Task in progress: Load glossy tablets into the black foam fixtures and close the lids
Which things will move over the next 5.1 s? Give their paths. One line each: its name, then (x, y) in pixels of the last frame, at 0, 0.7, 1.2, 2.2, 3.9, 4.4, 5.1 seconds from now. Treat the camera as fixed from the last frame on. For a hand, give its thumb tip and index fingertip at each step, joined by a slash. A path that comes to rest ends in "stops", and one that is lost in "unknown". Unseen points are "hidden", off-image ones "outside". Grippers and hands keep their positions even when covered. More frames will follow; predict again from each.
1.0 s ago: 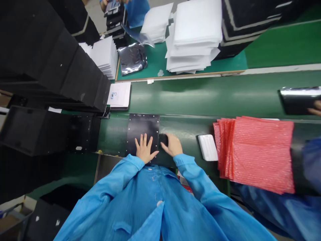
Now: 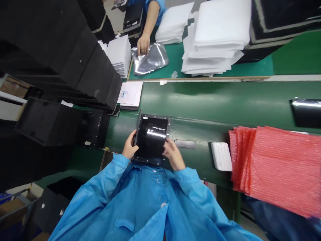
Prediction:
black fixture lid: (136, 137) (128, 135) (124, 133) stops
glossy black tablet: (152, 138) (119, 134) (32, 120) (46, 122) stops
glossy black tablet: (308, 112) (308, 112) (308, 112) (308, 112) (267, 104) (176, 142) (151, 137)
left hand: (137, 146)/(137, 129) (104, 130)/(104, 140) (15, 116)/(15, 126) unknown
right hand: (163, 145)/(160, 139) (127, 149)/(130, 143) (124, 148)/(126, 144) (100, 150)/(104, 147) (244, 100)/(237, 107) (180, 164)/(177, 168) (152, 156)/(159, 162)

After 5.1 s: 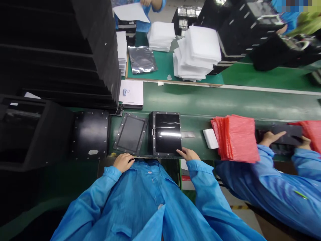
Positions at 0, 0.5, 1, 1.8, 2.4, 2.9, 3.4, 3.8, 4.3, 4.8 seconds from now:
black fixture lid: (131, 134) (131, 134) (131, 134) (131, 134) (131, 134) (131, 134) (132, 133) (137, 135) (171, 140) (172, 134)
black fixture base: (166, 135) (166, 135) (170, 140) (165, 138) (165, 133) (166, 135) (179, 132) (179, 132) (179, 132) hidden
glossy black tablet: (168, 133) (168, 133) (173, 137) (169, 135) (168, 131) (169, 133) (182, 131) (182, 131) hidden hidden
left hand: (134, 159)/(134, 159) (158, 150)/(149, 139) (159, 114)/(156, 111) (164, 158)/(172, 152) (155, 145)/(151, 135) (154, 147)/(148, 137) (136, 131)/(127, 129) (140, 134)/(133, 136) (191, 160)/(186, 155) (186, 161)/(183, 155)

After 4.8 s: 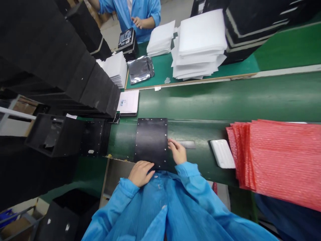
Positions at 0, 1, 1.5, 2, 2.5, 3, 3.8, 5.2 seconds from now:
black fixture lid with sticker: (93, 137) (96, 142) (121, 145) (134, 144) (148, 143) (151, 141) (131, 140) (128, 136)
black fixture base: hidden (99, 144) (123, 146) hidden hidden hidden (152, 139) (152, 139)
glossy black tablet: hidden hidden hidden hidden hidden hidden (150, 140) (122, 148)
flat metal pry tool: (186, 145) (186, 145) (186, 145) (186, 145) (171, 143) (171, 141) (182, 145) (182, 145)
left hand: (153, 170)/(154, 165) (88, 145)/(86, 145) (104, 140)/(108, 138) unknown
right hand: (170, 142)/(167, 140) (107, 146)/(111, 140) unknown

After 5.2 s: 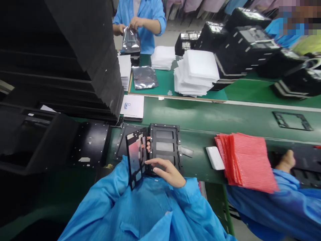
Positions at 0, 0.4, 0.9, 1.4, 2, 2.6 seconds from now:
glossy black tablet: (137, 157) (152, 159) (119, 174) outside outside outside
left hand: (145, 137)/(150, 138) (164, 139)/(171, 136) (132, 143)/(135, 148) outside outside (1, 135)/outside
right hand: (154, 166)/(148, 162) (186, 164)/(176, 163) (186, 160)/(177, 160) (146, 156)/(144, 156) (102, 161)/(107, 160) (99, 163)/(101, 163)

